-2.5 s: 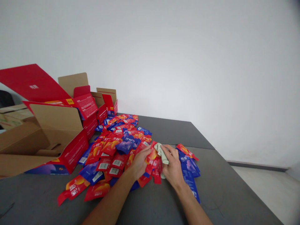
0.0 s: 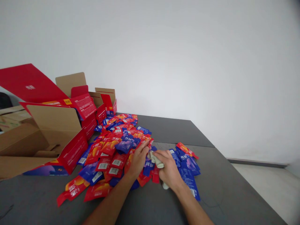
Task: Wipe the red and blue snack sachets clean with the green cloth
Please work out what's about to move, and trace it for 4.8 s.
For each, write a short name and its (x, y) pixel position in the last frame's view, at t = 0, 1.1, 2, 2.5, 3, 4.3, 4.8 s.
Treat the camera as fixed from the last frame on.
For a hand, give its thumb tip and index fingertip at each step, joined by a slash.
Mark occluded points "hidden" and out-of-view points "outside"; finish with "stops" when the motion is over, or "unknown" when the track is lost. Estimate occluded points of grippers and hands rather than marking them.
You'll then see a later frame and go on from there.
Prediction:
pale green cloth: (158, 162) (186, 153) (168, 150) (154, 165) (153, 166) (162, 153) (154, 164)
red snack sachet: (145, 145) (132, 160) stops
blue snack sachet: (175, 157) (179, 160) (161, 158) (152, 151) (150, 151) (155, 157) (152, 148)
left hand: (181, 149)/(181, 142) (208, 170)/(215, 163) (191, 153)/(193, 151) (180, 142)/(188, 146) (179, 145)/(182, 148) (185, 148)/(189, 150) (181, 148)/(185, 145)
right hand: (195, 168)/(183, 156) (224, 159)/(218, 148) (206, 158)/(199, 144) (190, 168)/(179, 160) (189, 169)/(178, 160) (200, 162)/(192, 148) (190, 170)/(179, 160)

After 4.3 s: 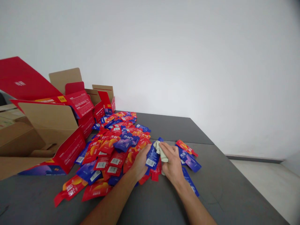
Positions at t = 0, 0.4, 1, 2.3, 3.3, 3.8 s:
pale green cloth: (161, 152) (152, 163) (177, 157) (183, 155) (165, 148) (151, 165)
blue snack sachet: (153, 156) (150, 147) (149, 146) (138, 143) stops
blue snack sachet: (190, 182) (190, 182) (190, 182) (171, 168) (157, 157) (151, 148)
left hand: (185, 147)/(188, 148) (180, 147)/(185, 144) (183, 154)/(186, 150) (211, 197)/(212, 179) (189, 149)/(192, 146) (179, 144)/(185, 145)
right hand: (200, 161)/(191, 146) (189, 168)/(178, 159) (215, 159)/(204, 149) (221, 158)/(212, 148) (206, 159)/(197, 142) (189, 171)/(175, 160)

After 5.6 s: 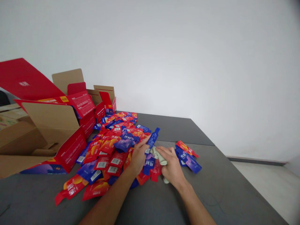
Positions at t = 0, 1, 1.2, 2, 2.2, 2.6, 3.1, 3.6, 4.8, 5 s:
pale green cloth: (160, 158) (175, 162) (178, 163) (191, 167) (184, 165) (170, 157) (161, 155) (166, 149) (164, 157) (154, 166)
blue snack sachet: (192, 163) (192, 163) (192, 163) (180, 159) (175, 160) (155, 152) (150, 146) (156, 154) (152, 153) (152, 147)
right hand: (197, 164)/(186, 151) (213, 164)/(204, 149) unknown

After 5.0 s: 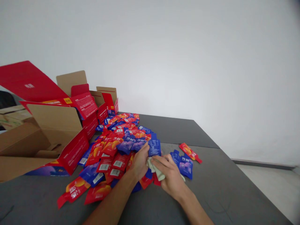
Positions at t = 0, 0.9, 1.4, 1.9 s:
pale green cloth: (157, 169) (162, 164) (178, 158) hidden
blue snack sachet: (155, 150) (155, 148) (145, 141) (144, 144)
left hand: (184, 146)/(187, 145) (187, 151)/(189, 146) (182, 150)/(183, 142) (211, 166)/(211, 165)
right hand: (195, 173)/(183, 162) (198, 169)/(188, 159) (218, 164)/(208, 151) unknown

